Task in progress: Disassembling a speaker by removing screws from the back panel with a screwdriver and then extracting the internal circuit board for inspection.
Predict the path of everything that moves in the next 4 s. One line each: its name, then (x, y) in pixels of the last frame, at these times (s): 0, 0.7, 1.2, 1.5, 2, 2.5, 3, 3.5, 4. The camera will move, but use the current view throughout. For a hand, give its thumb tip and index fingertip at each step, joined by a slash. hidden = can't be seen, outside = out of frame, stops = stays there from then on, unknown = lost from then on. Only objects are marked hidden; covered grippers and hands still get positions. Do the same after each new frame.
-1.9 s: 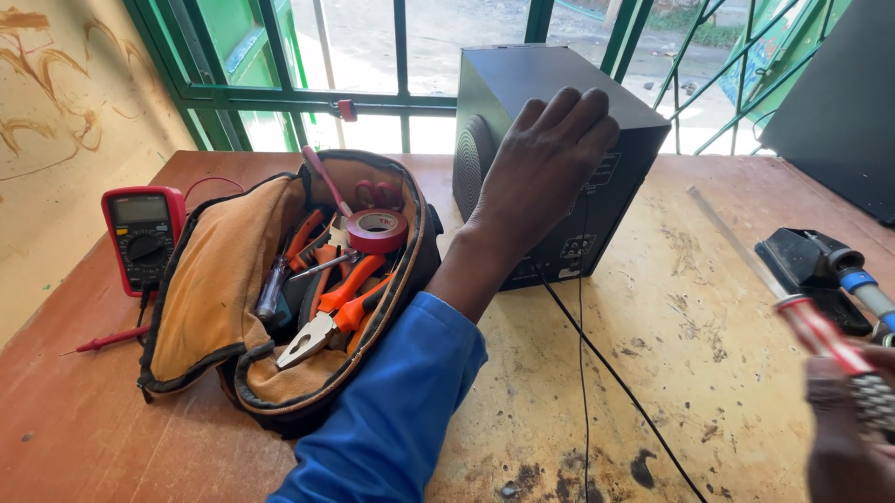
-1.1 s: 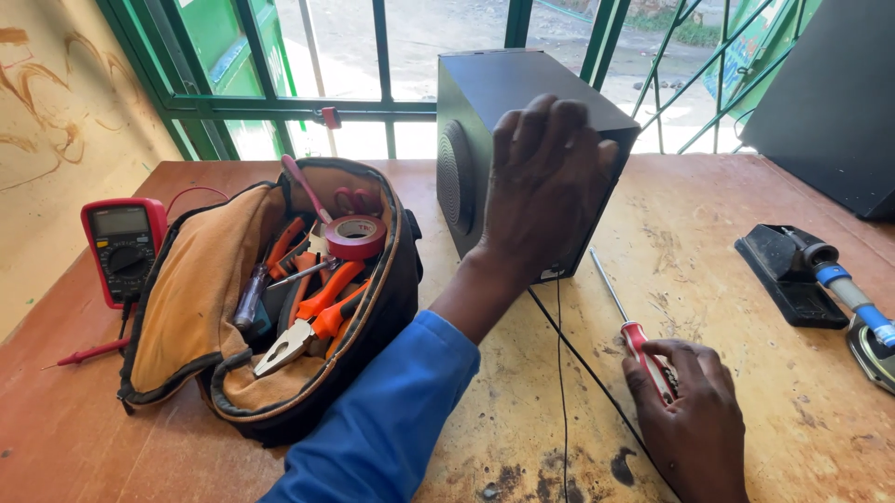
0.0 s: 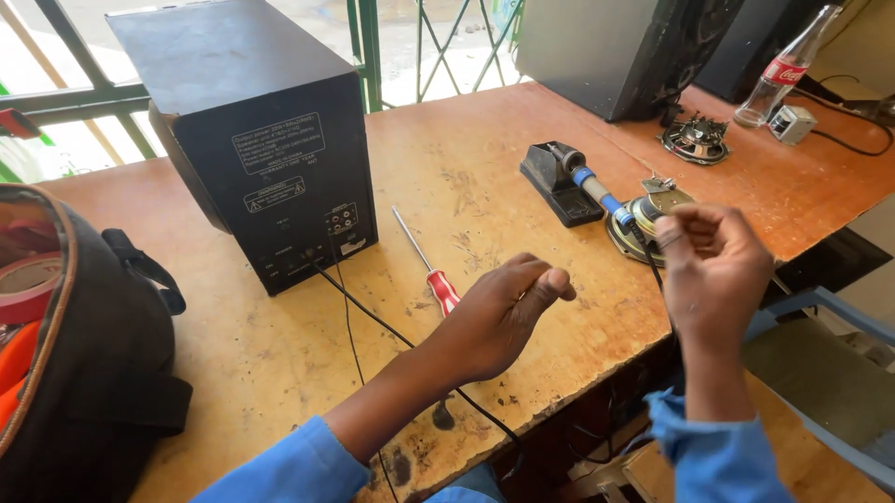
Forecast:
screwdriver with stars-and-stripes handle: (439, 285) (439, 285) (395, 288) (475, 294) (346, 378) (328, 378) (354, 368) (364, 359) (368, 354)
left hand: (560, 276)/(574, 301) (400, 245)/(405, 249) (260, 297)/(273, 291) (264, 292)/(285, 290) (278, 279)/(295, 276) (273, 275)/(284, 267) (344, 295)/(340, 289) (343, 299)/(342, 284) (345, 298)/(339, 281)
right hand: (661, 221)/(668, 219) (477, 301)/(487, 279) (418, 294)/(439, 295) (498, 351)/(508, 292) (371, 429)/(382, 367) (361, 428)/(367, 368) (391, 411)/(383, 358) (403, 403)/(386, 355) (396, 386)/(411, 346)

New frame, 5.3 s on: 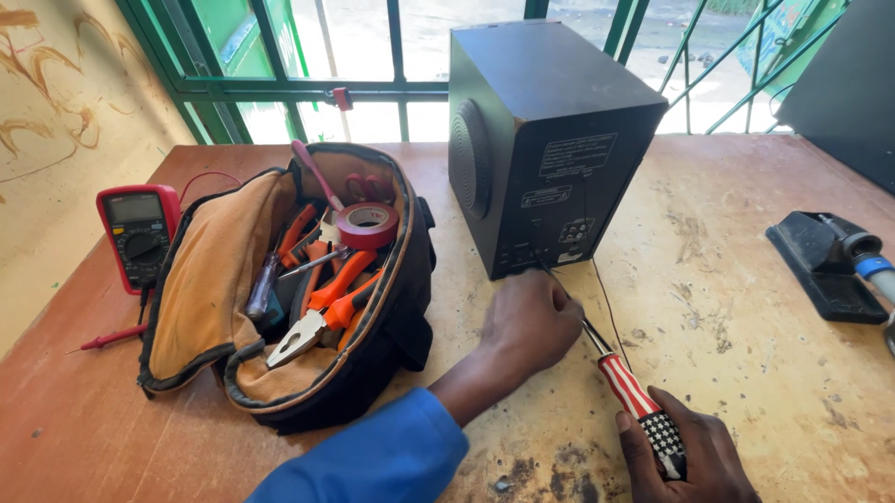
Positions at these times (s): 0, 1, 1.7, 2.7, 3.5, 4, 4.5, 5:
left hand: (567, 298)/(565, 329) (580, 116)/(540, 104) (509, 76)/(497, 59) (490, 59)/(447, 48) stops
right hand: (625, 416)/(653, 392) (613, 391)/(633, 357) (639, 383)/(621, 410) (616, 386)/(637, 357) (616, 389)/(674, 376) (644, 381)/(675, 381) (648, 383)/(685, 387) (632, 387)/(695, 384)

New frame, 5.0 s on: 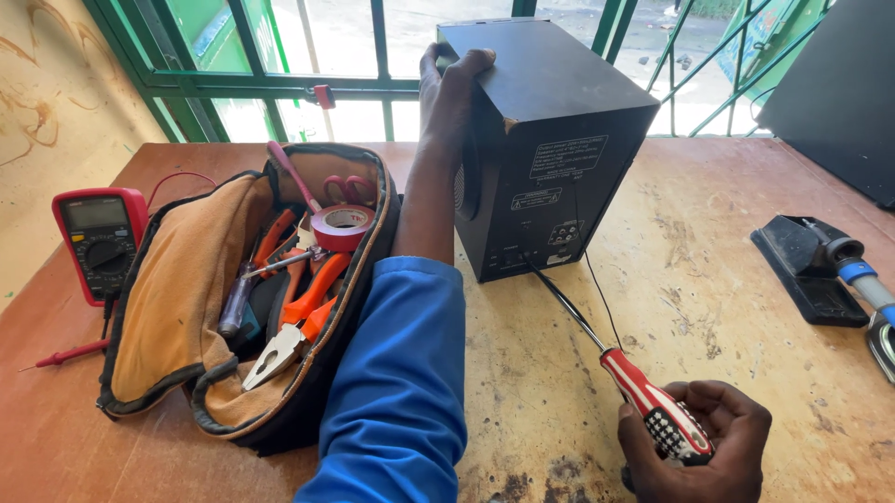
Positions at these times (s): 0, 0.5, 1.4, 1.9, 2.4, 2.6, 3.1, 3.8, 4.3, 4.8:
screwdriver with stars-and-stripes handle: (613, 359) (621, 367) (629, 375) (623, 374) (616, 369) stops
left hand: (486, 56)/(441, 44) (486, 56)/(445, 50) (502, 286)/(523, 282) (526, 280)/(523, 299) (529, 278)/(527, 296) stops
right hand: (629, 398)/(693, 394) (652, 392)/(693, 388) (630, 406)/(670, 398) (626, 397)/(668, 396) (643, 388)/(664, 396) (633, 401)/(682, 397) (638, 403)/(685, 395) (632, 397)/(689, 394) (635, 393)/(685, 392) (629, 401)/(684, 393)

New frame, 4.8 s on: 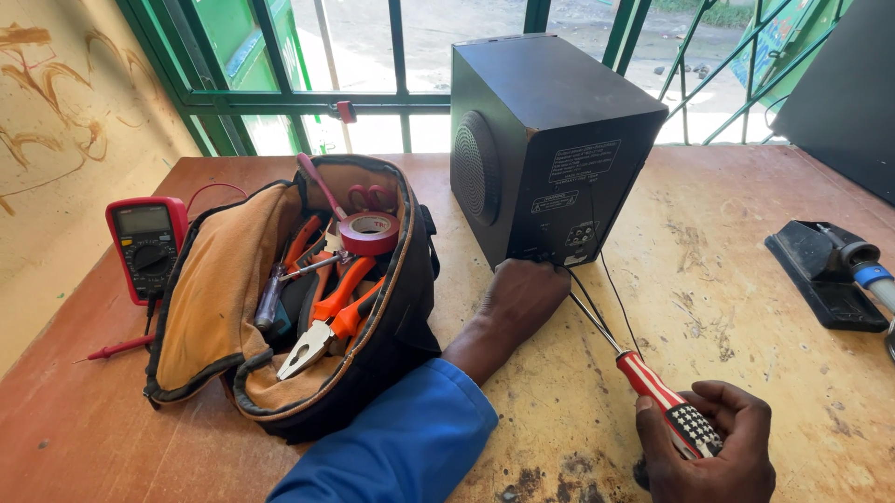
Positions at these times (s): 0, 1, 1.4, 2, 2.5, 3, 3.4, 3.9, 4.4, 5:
screwdriver with stars-and-stripes handle: (629, 362) (773, 397) (673, 346) (661, 336) stops
left hand: (542, 280)/(545, 297) (536, 284)/(544, 294) (579, 270)/(581, 273) (694, 363)/(716, 324) (737, 399)/(756, 385) (732, 412)/(746, 395) (788, 413)/(825, 383) (604, 187)/(624, 158) (546, 157)/(539, 107) (540, 252)/(502, 158)
right hand: (643, 398)/(698, 391) (818, 455)/(830, 456) (683, 375)/(717, 376) (700, 358)/(690, 349) (788, 391)/(798, 384) outside outside (677, 343)/(679, 344) (644, 160)/(640, 175) (603, 212)/(598, 229)

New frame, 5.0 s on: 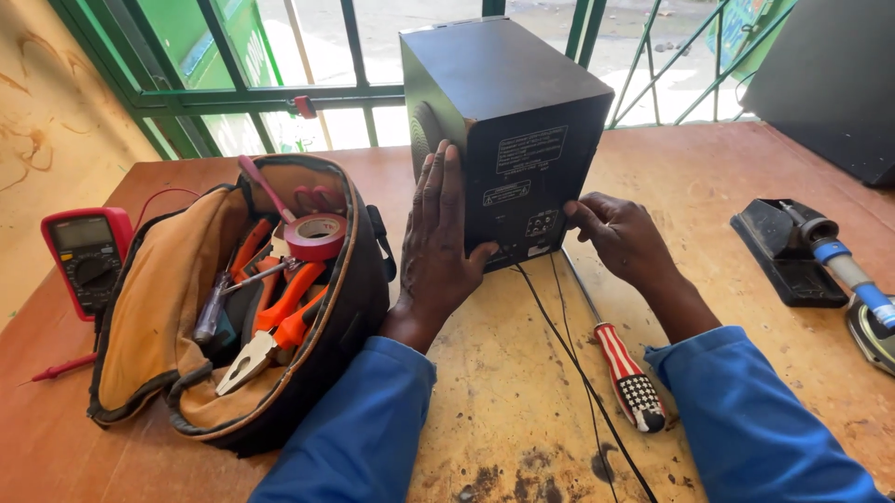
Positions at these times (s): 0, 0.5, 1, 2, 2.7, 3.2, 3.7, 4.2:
screwdriver with stars-and-stripes handle: (606, 333) (606, 333) (606, 333) (626, 297) (625, 286) stops
black power cord: (585, 381) (585, 381) (585, 381) (585, 381) (585, 381) (564, 374) (577, 379) (586, 387)
left hand: (502, 246)/(453, 152) (483, 214)/(456, 150) (468, 209)/(444, 151) (459, 208)/(438, 150) (455, 162)/(425, 106) (469, 136)/(483, 102) (473, 143)/(482, 105) (457, 125)/(480, 99)
right hand: (565, 202)/(563, 220) (587, 150)/(571, 208) (553, 218)/(563, 233) (604, 255)/(602, 243) (539, 217)/(528, 256) (490, 254)/(487, 276) (493, 268)/(500, 298) (494, 276)/(501, 297)

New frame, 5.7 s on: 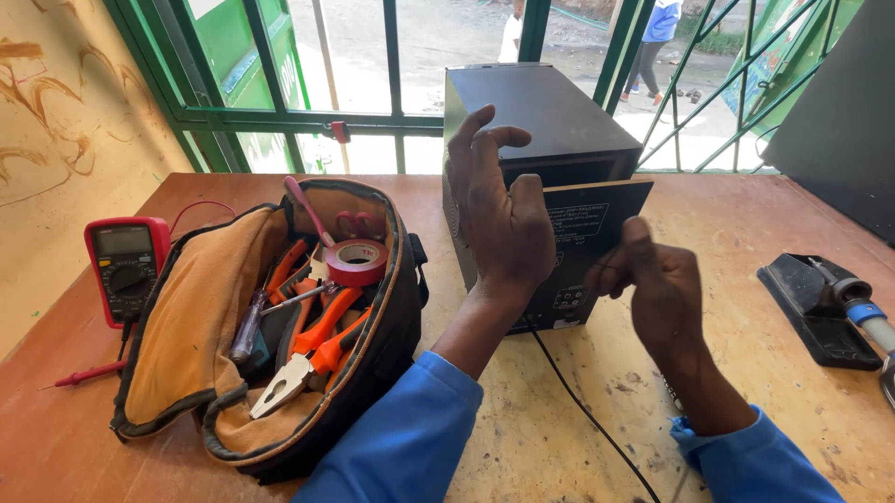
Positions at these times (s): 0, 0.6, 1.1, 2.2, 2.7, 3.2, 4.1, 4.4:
black speaker back panel: (571, 251) (573, 254) (576, 254) (579, 258) (580, 258) (581, 257) (594, 259) (614, 255)
thin black antenna wire: (678, 486) (750, 319) (725, 335) (731, 344) (636, 389) stops
left hand: (528, 187)/(526, 142) (527, 190)/(523, 153) (531, 192)/(520, 144) (524, 192)/(513, 151) (525, 191)/(516, 153) (527, 193)/(516, 153) (545, 206)/(532, 160) (563, 205)/(557, 168)
right hand: (633, 216)/(598, 286) (687, 198)/(634, 238) (644, 215)/(615, 234) (626, 290)/(622, 237) (650, 225)/(640, 227) (645, 215)/(622, 228) (645, 223)/(634, 222) (668, 213)/(660, 220)

